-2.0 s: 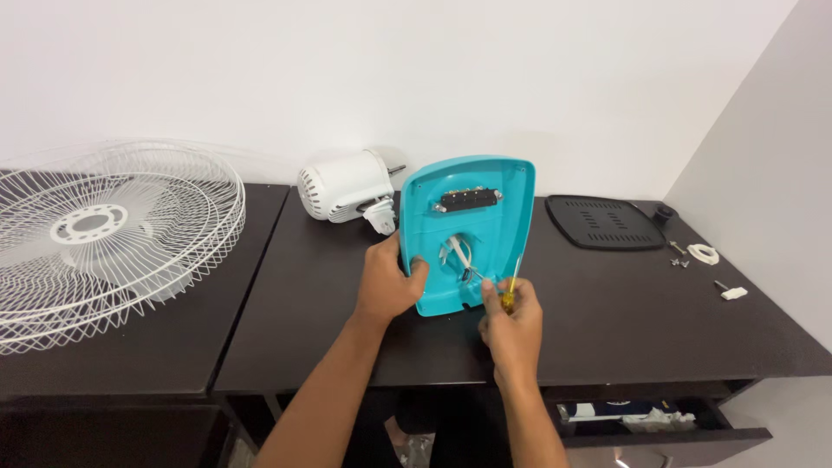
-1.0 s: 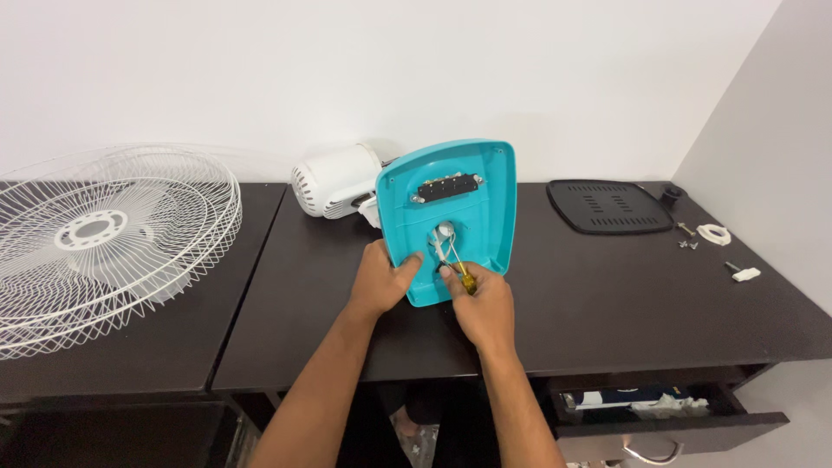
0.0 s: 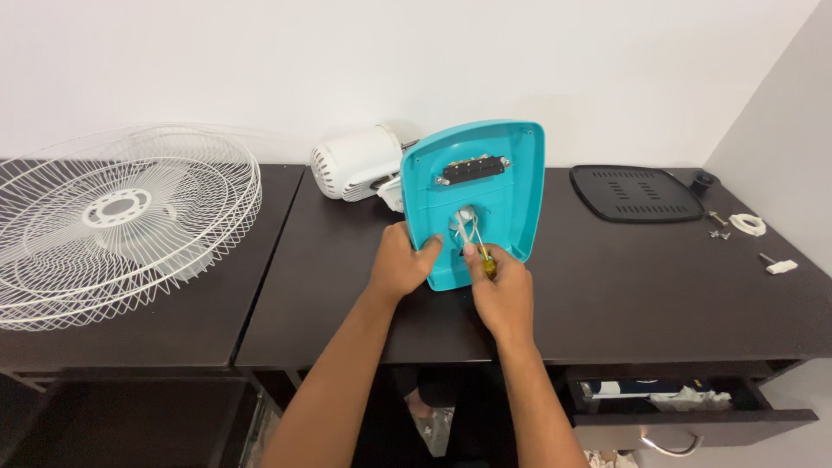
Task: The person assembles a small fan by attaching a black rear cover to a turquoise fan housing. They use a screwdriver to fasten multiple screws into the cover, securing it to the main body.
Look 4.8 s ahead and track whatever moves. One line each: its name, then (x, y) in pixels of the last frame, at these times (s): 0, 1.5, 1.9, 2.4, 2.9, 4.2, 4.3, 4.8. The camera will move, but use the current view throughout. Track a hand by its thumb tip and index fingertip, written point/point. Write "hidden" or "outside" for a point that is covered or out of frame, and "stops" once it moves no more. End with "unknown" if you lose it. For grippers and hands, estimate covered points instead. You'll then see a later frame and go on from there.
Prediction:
turquoise fan base housing: (472, 203) (505, 191) (494, 192) stops
black slotted cover plate: (636, 194) (636, 194) (636, 194) (636, 194) (629, 201) (678, 158) (704, 148) (644, 143)
yellow-handled screwdriver: (486, 257) (493, 263) (630, 235) (614, 226) (601, 218) (770, 244) (805, 257) (692, 285)
left hand: (436, 237)/(434, 243) (393, 198)/(415, 209) (419, 212)/(414, 213) (628, 225)/(640, 206) (581, 240)/(580, 195) (636, 161)/(628, 97) (651, 136)/(637, 73) (653, 30)/(623, 24)
right hand: (465, 243)/(471, 253) (471, 241)/(473, 249) (611, 223)/(592, 234) (602, 220)/(603, 207) (590, 226)/(595, 218) (779, 209)/(759, 197) (811, 217)/(780, 206) (675, 245)/(666, 269)

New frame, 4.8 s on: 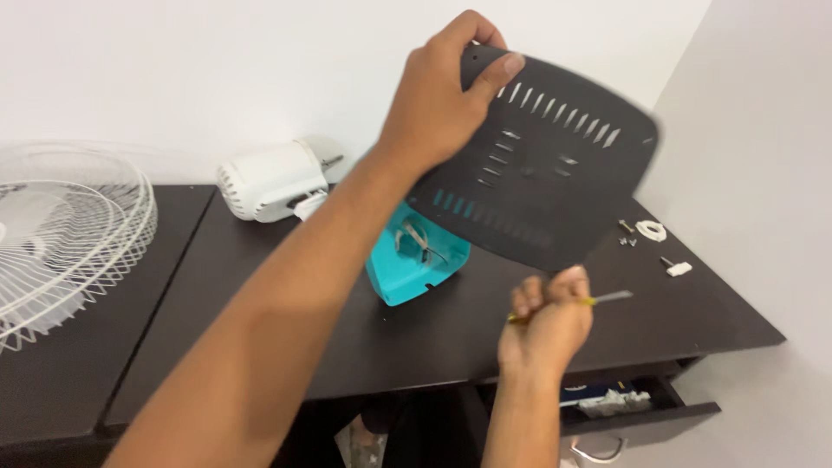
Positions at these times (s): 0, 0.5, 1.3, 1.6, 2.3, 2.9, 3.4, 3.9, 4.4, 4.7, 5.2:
turquoise fan base housing: (413, 254) (413, 254) (413, 254) (413, 254) (413, 254) (349, 152) (344, 152) (319, 244) stops
black slotted cover plate: (530, 166) (432, 194) (433, 226) (423, 232) (358, 248) (362, 243) (367, 242) (375, 247) (320, 78) (498, 182) (420, 198)
yellow-handled screwdriver: (585, 302) (507, 289) (474, 280) (464, 281) (428, 288) (433, 287) (453, 288) (468, 291) (473, 298) (472, 302) (471, 292)
left hand: (521, 59)/(496, 52) (482, 109)/(475, 71) (481, 150)/(480, 137) (462, 159)/(457, 154) (421, 184)/(423, 163) (345, 201)/(319, 150) (340, 189)/(323, 152) (345, 199)/(328, 156) (185, 88)/(183, 72) (426, 267)/(407, 231) (323, 246)/(255, 206)
right hand: (569, 263)/(562, 287) (476, 260)/(493, 258) (444, 273)/(451, 281) (432, 273)/(471, 264) (404, 270)/(401, 271) (409, 267)/(423, 248) (427, 265)/(428, 268) (448, 268)/(445, 268) (474, 264)/(458, 253) (451, 269)/(455, 251) (453, 264)/(453, 249)

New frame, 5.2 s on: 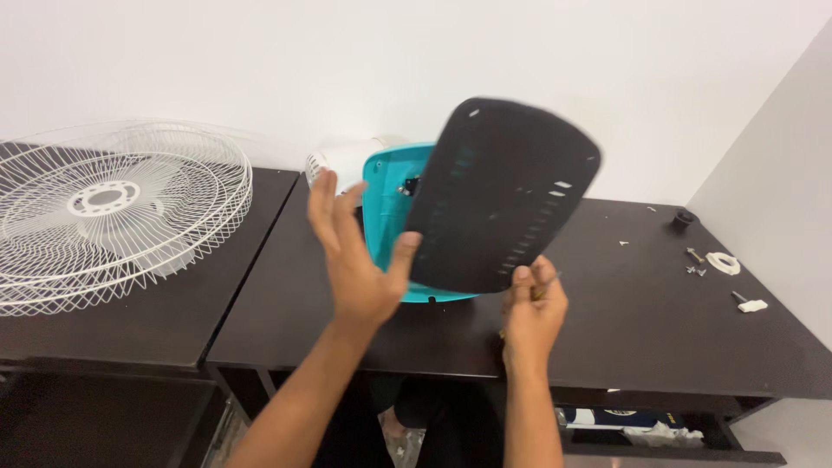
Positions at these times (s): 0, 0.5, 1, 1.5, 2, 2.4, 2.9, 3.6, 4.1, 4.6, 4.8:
turquoise fan base housing: (390, 208) (524, 193) hidden hidden hidden hidden hidden (474, 152) (471, 151) (464, 153) (460, 152)
black slotted cover plate: (498, 198) (447, 223) (450, 226) (451, 226) (450, 226) (449, 228) (452, 230) (456, 236) stops
yellow-handled screwdriver: (536, 294) (516, 284) (534, 294) stops
left hand: (410, 232)/(358, 189) (394, 240)/(379, 208) (400, 241)/(379, 208) (401, 241)/(374, 193) (398, 242)/(373, 192) (398, 241)/(372, 193) (400, 244)/(374, 193) (409, 251)/(383, 195) (418, 258)/(384, 198) stops
right hand: (521, 265)/(521, 250) (495, 265)/(498, 251) (488, 272)/(505, 263) (491, 270)/(504, 263) (496, 267)/(506, 261) (492, 270)/(506, 267) (496, 270)/(506, 267) (502, 263)/(504, 274) (507, 262)/(510, 271) stops

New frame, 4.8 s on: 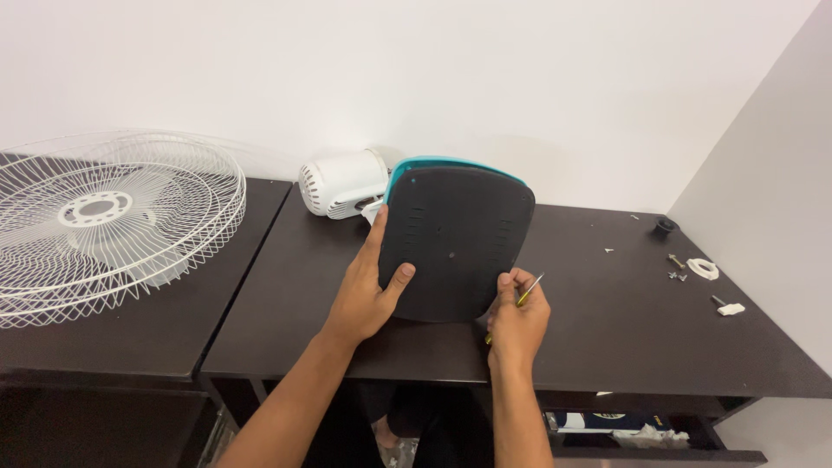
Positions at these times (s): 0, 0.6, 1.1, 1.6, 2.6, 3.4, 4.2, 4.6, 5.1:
turquoise fan base housing: (455, 161) (410, 164) (410, 161) (398, 156) (405, 156) (417, 154) stops
black slotted cover plate: (454, 246) (452, 243) (448, 240) (440, 237) (439, 235) (447, 233) stops
yellow-handled screwdriver: (524, 296) (521, 294) (522, 295) (505, 288) (493, 286) (516, 289) (572, 296) (704, 295) (706, 272)
left hand: (413, 264)/(381, 208) (413, 263)/(379, 206) (404, 258)/(374, 205) (394, 250)/(372, 213) (398, 250)/(399, 240) (407, 254)/(396, 243) (526, 303)/(535, 296) (637, 308)/(628, 314) (657, 285)/(645, 289)
right hand: (505, 272)/(502, 275) (502, 267)/(501, 273) (498, 263)/(501, 269) (491, 262)/(481, 266) (463, 278)/(470, 273) (487, 264)/(491, 264) (547, 275)/(541, 277) (676, 283)/(675, 285) (680, 273)/(688, 262)

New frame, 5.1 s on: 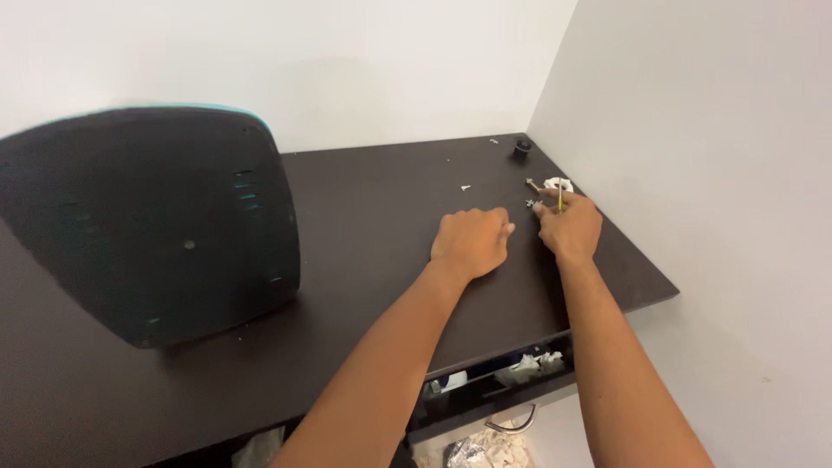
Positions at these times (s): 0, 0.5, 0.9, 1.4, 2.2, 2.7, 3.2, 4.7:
turquoise fan base housing: (182, 107) (182, 107) (182, 107) (182, 107) (151, 119) (132, 127) (137, 125) (124, 126)
black slotted cover plate: (169, 231) (169, 231) (169, 231) (169, 231) (169, 231) (170, 238) (172, 239) (154, 239)
yellow-handled screwdriver: (560, 202) (560, 196) (573, 192) (592, 214) (341, 173) (271, 133) (287, 124) (279, 203)
small silver screw: hidden (536, 201) (548, 190) (568, 198) (270, 139) (199, 129) (205, 117) (211, 113)
left hand: (509, 227)/(500, 233) (507, 220)/(496, 225) (504, 245)/(501, 242) (460, 288)/(462, 276) (186, 80)/outside (208, 197)/(202, 105) (212, 190)/(199, 105) (216, 141)/(210, 81)
right hand: (536, 207)/(543, 193) (537, 202)/(540, 201) (549, 191)/(552, 191) (572, 197)/(572, 200) (269, 144)/(284, 138) (199, 113)/(234, 124) (207, 111)/(227, 124) (249, 193)/(287, 163)

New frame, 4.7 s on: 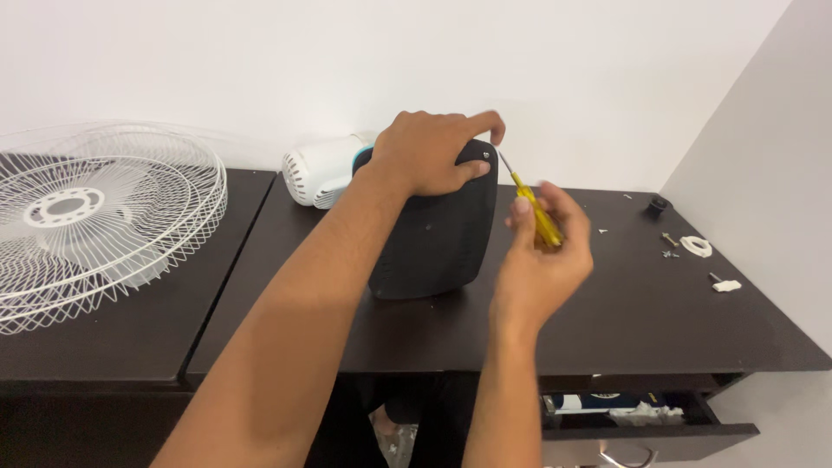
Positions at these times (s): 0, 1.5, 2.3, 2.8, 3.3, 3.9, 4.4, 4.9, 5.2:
yellow-handled screwdriver: (534, 209) (521, 175) (509, 173) stops
left hand: (485, 171)/(490, 137) (479, 169)/(478, 151) stops
right hand: (520, 201)/(543, 187) (512, 167)/(531, 153) (532, 174)/(524, 152) (524, 162)/(548, 174) (541, 175)/(541, 148) (508, 164)/(529, 167) (520, 165)/(524, 149) (520, 167)/(517, 138) (503, 163)/(529, 161)

